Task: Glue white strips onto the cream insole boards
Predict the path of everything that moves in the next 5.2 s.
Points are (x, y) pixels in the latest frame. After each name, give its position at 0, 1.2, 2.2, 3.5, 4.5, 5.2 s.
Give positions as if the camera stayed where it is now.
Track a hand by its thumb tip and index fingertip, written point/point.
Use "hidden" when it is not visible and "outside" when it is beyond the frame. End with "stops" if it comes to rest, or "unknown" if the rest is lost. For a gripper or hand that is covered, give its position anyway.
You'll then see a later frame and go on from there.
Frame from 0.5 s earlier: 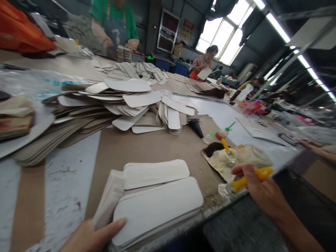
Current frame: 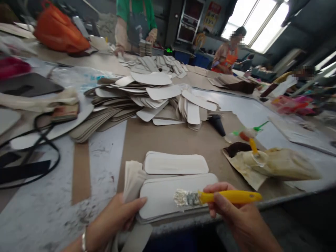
yellow-handled glue brush: (218, 197) (211, 201) (171, 231) (219, 215) (158, 208) (162, 209)
bundle of white strips: (132, 183) (130, 183) (129, 185) (130, 187) (103, 204) (105, 217)
left hand: (147, 196)/(131, 222) (143, 204)/(131, 222) (145, 204)/(132, 226) (146, 206)/(133, 227) (125, 222)/(121, 245) (132, 233)/(138, 220)
right hand: (213, 192)/(208, 191) (201, 196)/(200, 197) (166, 226)/(162, 223) (211, 209)/(206, 202) (131, 224)/(141, 217) (141, 209)/(145, 216)

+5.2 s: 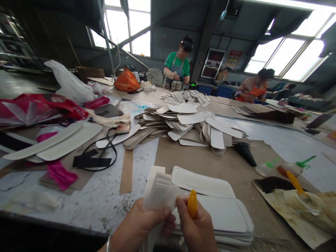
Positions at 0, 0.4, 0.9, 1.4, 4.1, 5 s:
yellow-handled glue brush: (193, 205) (192, 207) (203, 214) (260, 222) (257, 213) (265, 227)
bundle of white strips: (156, 195) (152, 194) (158, 201) (145, 198) hidden (150, 191)
cream insole board: (213, 213) (213, 213) (213, 213) (213, 213) (193, 215) (196, 215)
white strip: (171, 198) (170, 200) (180, 216) (253, 245) (192, 217) (196, 217)
left hand: (176, 207)/(175, 208) (177, 204)/(176, 203) (184, 223)/(183, 206) (163, 205)/(160, 205) unknown
right hand: (178, 198)/(179, 210) (177, 200)/(178, 211) (186, 202)/(185, 213) (235, 223)/(240, 232) (243, 208)/(248, 224) (240, 213)/(248, 236)

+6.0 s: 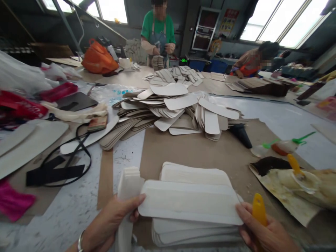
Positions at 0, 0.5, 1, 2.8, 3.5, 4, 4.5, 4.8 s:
yellow-handled glue brush: (250, 196) (241, 168) (231, 175) (321, 175) (272, 198) (214, 226) (196, 220) (197, 221)
bundle of white strips: (129, 193) (157, 150) (158, 158) hidden hidden (145, 199) stops
cream insole board: (190, 202) (195, 166) (194, 176) (191, 171) stops
white strip: (190, 202) (195, 168) (194, 177) (191, 171) stops
left hand: (145, 193)/(140, 207) (167, 164)/(159, 174) (167, 172)/(158, 183) unknown

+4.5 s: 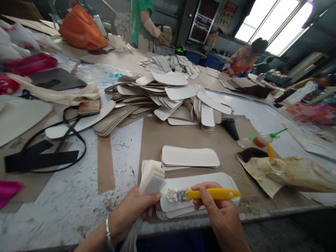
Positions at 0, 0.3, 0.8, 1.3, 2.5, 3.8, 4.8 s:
yellow-handled glue brush: (202, 195) (203, 196) (247, 196) (272, 199) (196, 207) (179, 186) (233, 191)
bundle of white strips: (151, 181) (152, 181) (151, 182) (152, 182) (149, 197) (145, 183) (149, 181)
white strip: hidden hidden hidden hidden (174, 212) (194, 198) (196, 196)
left hand: (162, 194)/(159, 208) (163, 193)/(159, 207) (164, 194)/(157, 209) (165, 194)/(157, 210) (177, 211)/(174, 208) (164, 195)/(162, 199) (167, 193)/(156, 211)
right hand: (205, 188)/(199, 190) (203, 189)/(197, 191) (242, 192)/(237, 190) (267, 194)/(258, 190) (182, 196)/(179, 201) (178, 190)/(182, 196) (231, 192)/(233, 197)

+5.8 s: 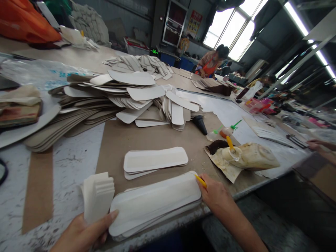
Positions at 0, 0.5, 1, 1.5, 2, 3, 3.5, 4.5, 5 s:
yellow-handled glue brush: (201, 182) (212, 189) (209, 191) (192, 146) (210, 149) (188, 199) (208, 190) (140, 212) (163, 214)
bundle of white strips: (98, 200) (79, 209) (70, 214) (106, 149) (88, 175) (97, 204) (101, 202) (86, 230) (100, 220)
cream insole board: (155, 202) (149, 210) (147, 211) (157, 157) (155, 160) stops
white strip: (155, 202) (155, 203) (152, 207) (158, 157) (155, 160) stops
white strip: hidden hidden hidden hidden hidden hidden hidden (111, 221) (130, 215)
left hand: (121, 209)/(101, 240) (106, 217)/(96, 236) (94, 220)/(87, 237) (125, 157)/(119, 170) (112, 178)/(108, 196) (118, 220)/(111, 226) (120, 216)/(108, 235) (114, 244)/(122, 238) (131, 228)/(130, 231)
right hand: (199, 180)/(198, 185) (192, 189)/(202, 199) (191, 190)/(193, 198) (185, 150)/(191, 157) (205, 142)/(197, 150) (177, 196)/(179, 200) (203, 185)/(201, 186) (114, 218)/(123, 225) (141, 208)/(139, 218)

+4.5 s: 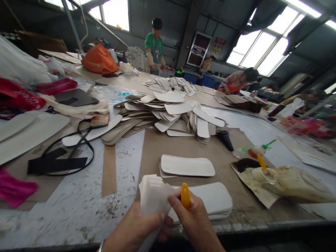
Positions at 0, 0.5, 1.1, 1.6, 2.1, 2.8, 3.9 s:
yellow-handled glue brush: (185, 197) (201, 206) (229, 210) (179, 198) (167, 199) (220, 194) (238, 191)
bundle of white strips: (152, 198) (156, 196) (160, 207) (147, 190) stops
white strip: (166, 197) (175, 199) (193, 212) (194, 212) (189, 206) (191, 203) (195, 203)
left hand: (173, 210)/(173, 213) (179, 207)/(173, 213) (179, 226)/(175, 229) (165, 203)/(160, 210) (164, 202)/(162, 204) (165, 202)/(158, 214) (167, 203)/(160, 217)
right hand: (169, 196)/(172, 205) (185, 195)/(181, 206) (224, 187)/(219, 191) (176, 205)/(180, 211) (169, 203)/(172, 203) (225, 197)/(225, 201) (232, 188)/(228, 189)

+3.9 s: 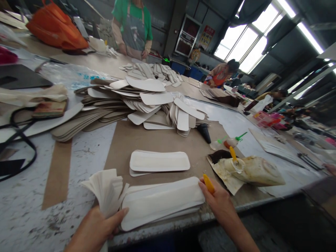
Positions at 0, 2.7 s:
bundle of white strips: (108, 194) (88, 197)
cream insole board: (163, 202) (148, 203)
left hand: (129, 207)/(119, 224) (112, 203)/(107, 214)
right hand: (203, 183)/(200, 183) (192, 186)/(193, 195)

